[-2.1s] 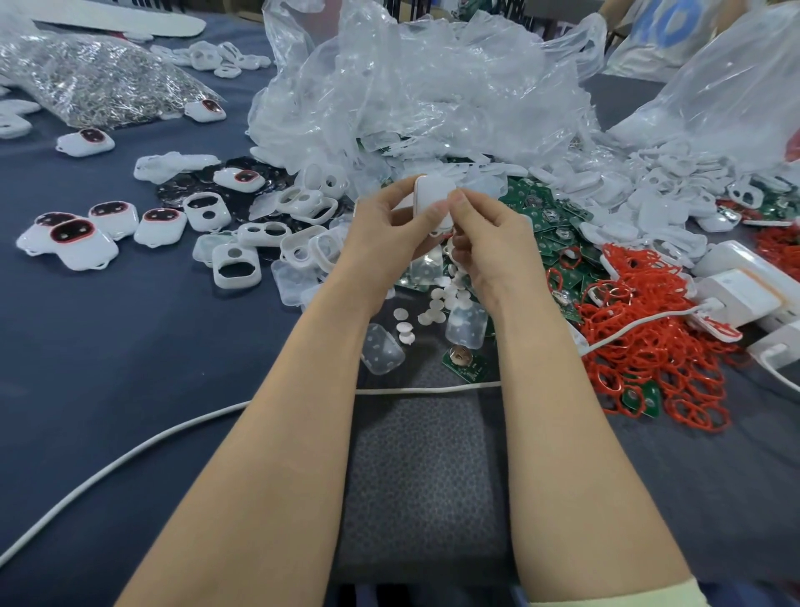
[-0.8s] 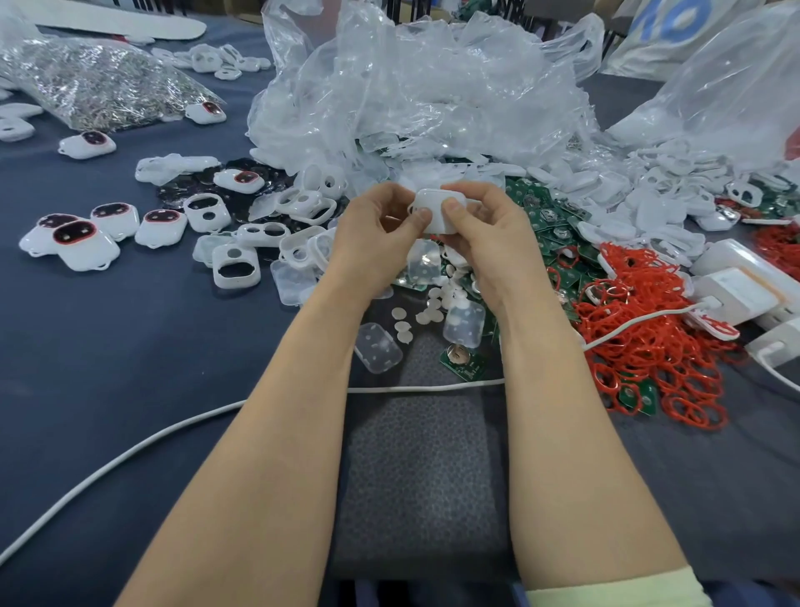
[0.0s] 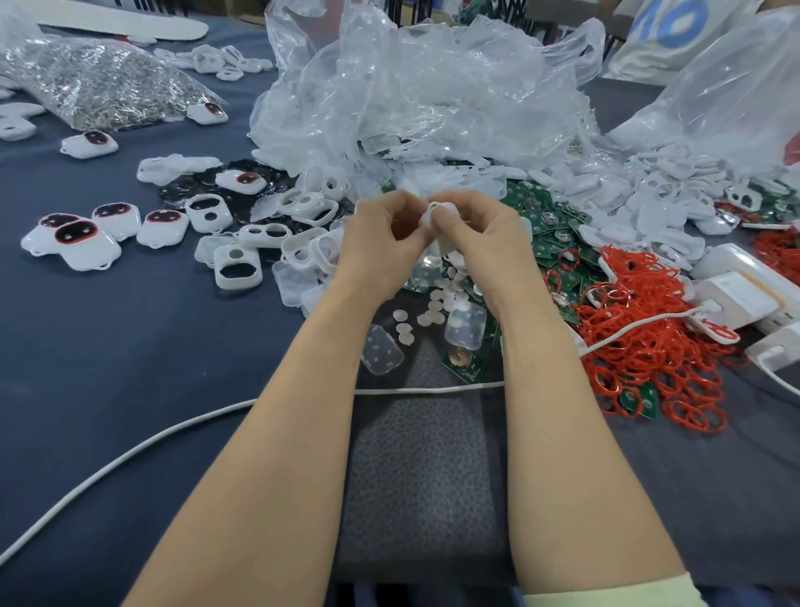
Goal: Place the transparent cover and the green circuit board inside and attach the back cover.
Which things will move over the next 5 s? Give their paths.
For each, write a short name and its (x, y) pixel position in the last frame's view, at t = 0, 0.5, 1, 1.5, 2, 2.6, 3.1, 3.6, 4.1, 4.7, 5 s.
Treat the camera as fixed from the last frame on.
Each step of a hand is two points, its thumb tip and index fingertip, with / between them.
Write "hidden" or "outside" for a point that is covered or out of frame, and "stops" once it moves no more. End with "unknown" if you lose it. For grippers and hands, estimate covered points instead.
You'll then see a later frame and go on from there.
white robot-face device with red-rimmed lens: (439, 217) (438, 219) (453, 214) (414, 197) (425, 209) (428, 204) (438, 209) (433, 213) (361, 173) (125, 240) (131, 248)
left hand: (441, 219)/(439, 220) (431, 215)/(423, 209) (431, 225)/(436, 222) (403, 189)/(422, 209) (422, 191)/(421, 217) (438, 195)/(431, 197) (423, 190)/(440, 198) (418, 184)/(432, 196) (346, 151)/(343, 163) (24, 238)/(56, 217) (8, 210)/(12, 189)
right hand: (432, 208)/(427, 200) (433, 211)/(432, 195) (442, 206)/(445, 193) (423, 203)/(429, 196) (444, 201)/(424, 193) (427, 218)/(430, 199) (449, 188)/(432, 192) (441, 191)/(426, 189) (373, 181)/(353, 198) (160, 234)/(179, 230) (194, 226)/(183, 234)

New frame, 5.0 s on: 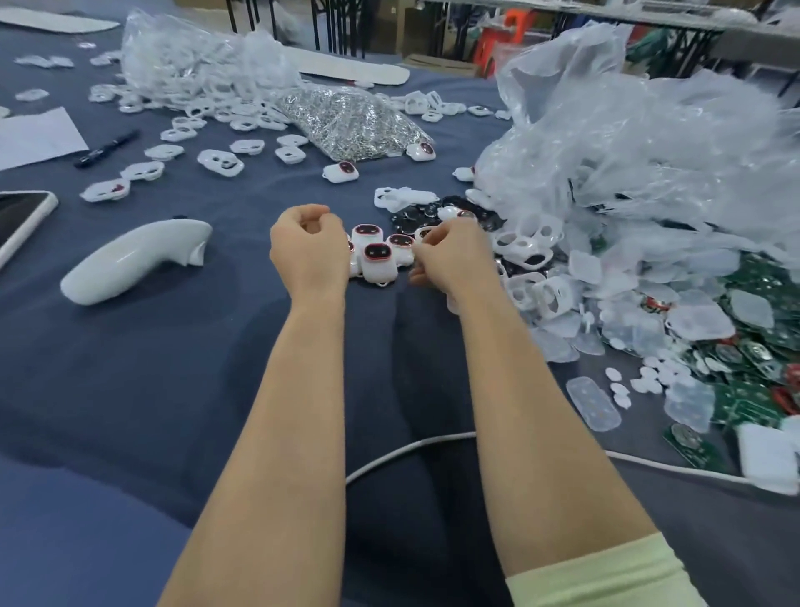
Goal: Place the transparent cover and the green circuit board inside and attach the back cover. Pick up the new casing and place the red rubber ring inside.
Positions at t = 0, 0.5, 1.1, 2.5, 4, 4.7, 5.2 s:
white front casing with two holes: (470, 296) (466, 294) (493, 303) (466, 316) stops
white front casing with two holes: hidden hidden hidden hidden (610, 251) (641, 250) (633, 256)
red rubber ring: hidden hidden hidden hidden (668, 267) (656, 261) (672, 244)
left hand: (323, 225)/(328, 210) (411, 209)/(418, 199) (377, 208)/(382, 198) (421, 135)/(420, 126) (596, 258)/(603, 245) (619, 257)/(648, 260) (634, 239)/(642, 249)
right hand: (428, 252)/(418, 257) (452, 298)/(465, 266) (461, 256)/(476, 266) (431, 139)/(416, 140) (669, 268)/(671, 259) (667, 257)/(664, 242) (682, 253)/(673, 242)

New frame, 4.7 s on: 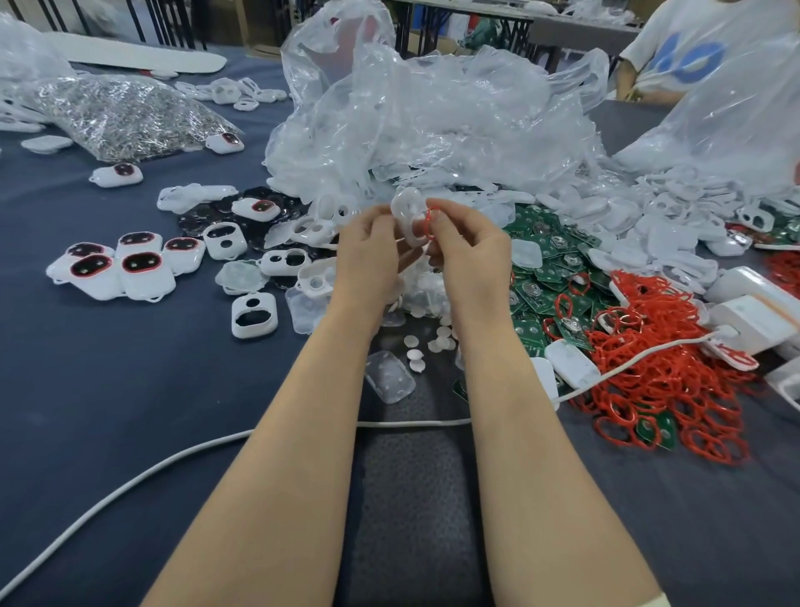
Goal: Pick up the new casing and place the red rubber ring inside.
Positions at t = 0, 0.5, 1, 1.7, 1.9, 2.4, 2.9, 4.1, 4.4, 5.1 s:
white front casing with two holes: (410, 215) (404, 223) (393, 216) (415, 223) (414, 224) (413, 227) (414, 228) (412, 228) (411, 230) (417, 226)
red rubber ring: (425, 224) (434, 206) (413, 219) (425, 231) stops
left hand: (393, 225)/(417, 224) (400, 206)/(409, 214) (397, 217)/(400, 214) (412, 211)/(423, 220) (405, 212)/(418, 223) (402, 214)/(416, 224) (405, 218)/(421, 223) (418, 230)/(425, 230) (417, 229)/(427, 233) (410, 226)/(413, 226)
right hand: (434, 219)/(426, 205) (443, 212)/(434, 203) (418, 223)/(417, 213) (441, 223)/(437, 221) (440, 225)/(434, 221) (436, 226)/(431, 223) (440, 228)/(434, 225) stops

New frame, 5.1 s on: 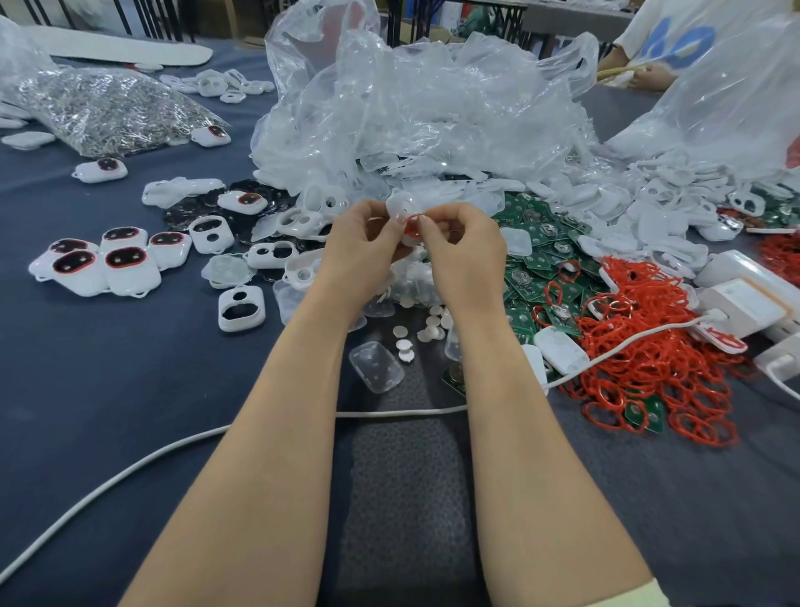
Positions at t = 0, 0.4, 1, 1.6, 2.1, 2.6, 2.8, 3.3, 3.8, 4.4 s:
left hand: (397, 216)/(401, 215) (408, 221)/(413, 217) (407, 217)/(409, 210) (413, 215)/(405, 208) (397, 215)/(401, 197) (398, 217)/(406, 198) (419, 225)/(415, 199) (404, 226)/(402, 202) (407, 224)/(417, 202) (416, 226)/(402, 207)
right hand: (424, 217)/(424, 217) (431, 225)/(432, 221) (425, 219)/(425, 219) (429, 219)/(427, 220) (429, 217)/(427, 218) (431, 217)/(426, 217) (428, 218)/(426, 218) (420, 221)/(422, 222) (423, 228)/(421, 223) (429, 201)/(416, 225)

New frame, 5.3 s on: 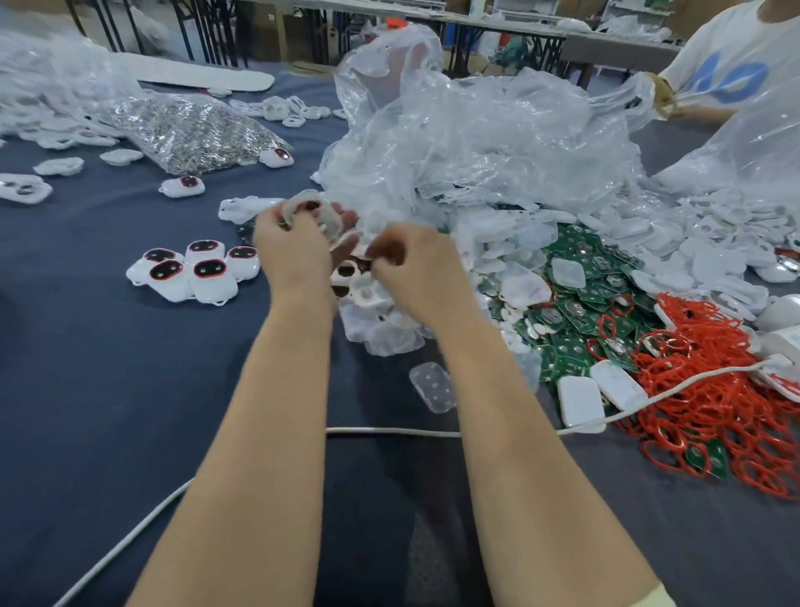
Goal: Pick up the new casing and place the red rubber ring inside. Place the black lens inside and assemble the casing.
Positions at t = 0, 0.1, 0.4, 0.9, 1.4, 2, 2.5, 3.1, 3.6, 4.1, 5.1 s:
white front casing with two holes: (312, 217) (275, 221) (243, 218) (408, 212) (437, 233) (450, 231) (459, 230) (475, 241) (473, 249) (463, 250) (460, 257)
red rubber ring: (309, 207) (292, 208) (241, 211) (405, 199) (438, 223) (453, 223) (459, 221) hidden hidden hidden hidden
black oval lens: hidden hidden hidden (456, 226) (494, 244) (488, 231) (481, 221) (478, 233) (475, 240) (464, 240) (463, 246)
left hand: (311, 217)/(313, 202) (266, 218)/(268, 201) (242, 219)/(240, 202) (408, 213)/(398, 203) (431, 240)/(429, 224) (441, 236)/(444, 219) (447, 229)/(456, 218) (468, 235)/(475, 227) (468, 239)/(470, 238) (459, 237)/(465, 244) (452, 231)/(469, 254)
right hand: (378, 255)/(368, 249) (344, 283)/(340, 274) (332, 277)/(335, 258) (447, 220)/(456, 222) (501, 237)/(497, 238) (499, 245)/(492, 226) (493, 231)/(490, 220) (489, 229)/(498, 232) (488, 234)/(490, 233) (476, 237)/(479, 234) (470, 247)/(467, 236)

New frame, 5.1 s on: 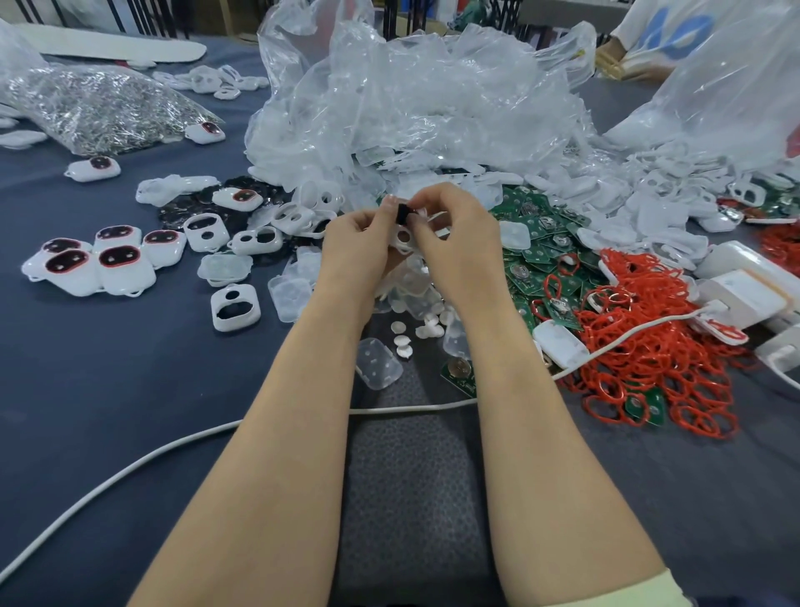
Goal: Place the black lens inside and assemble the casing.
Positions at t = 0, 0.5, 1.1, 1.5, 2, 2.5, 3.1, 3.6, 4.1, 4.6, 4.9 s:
white front casing with two holes: (402, 227) (409, 228) (412, 229) (406, 227) (420, 225) (420, 224) (377, 208) (365, 203) (389, 209) stops
black oval lens: (405, 214) (410, 217) (411, 218) (404, 217) (418, 213) (418, 213) (376, 194) (361, 193) (384, 199) stops
left hand: (393, 199)/(411, 222) (397, 199)/(410, 217) (395, 198)/(410, 217) (391, 196)/(398, 216) (418, 217)/(420, 215) (411, 211)/(416, 217) (372, 198)/(368, 192) (362, 196)/(358, 200) (384, 204)/(384, 198) (381, 202)/(381, 195) (389, 206)/(385, 199)
right hand: (412, 214)/(407, 203) (421, 204)/(419, 206) (423, 203)/(426, 197) (405, 205)/(418, 202) (425, 208)/(426, 210) (422, 211)/(424, 207) (412, 250)/(420, 247) (388, 282)/(386, 285) (429, 209)/(429, 196) (435, 206)/(437, 199) (421, 205)/(421, 204)

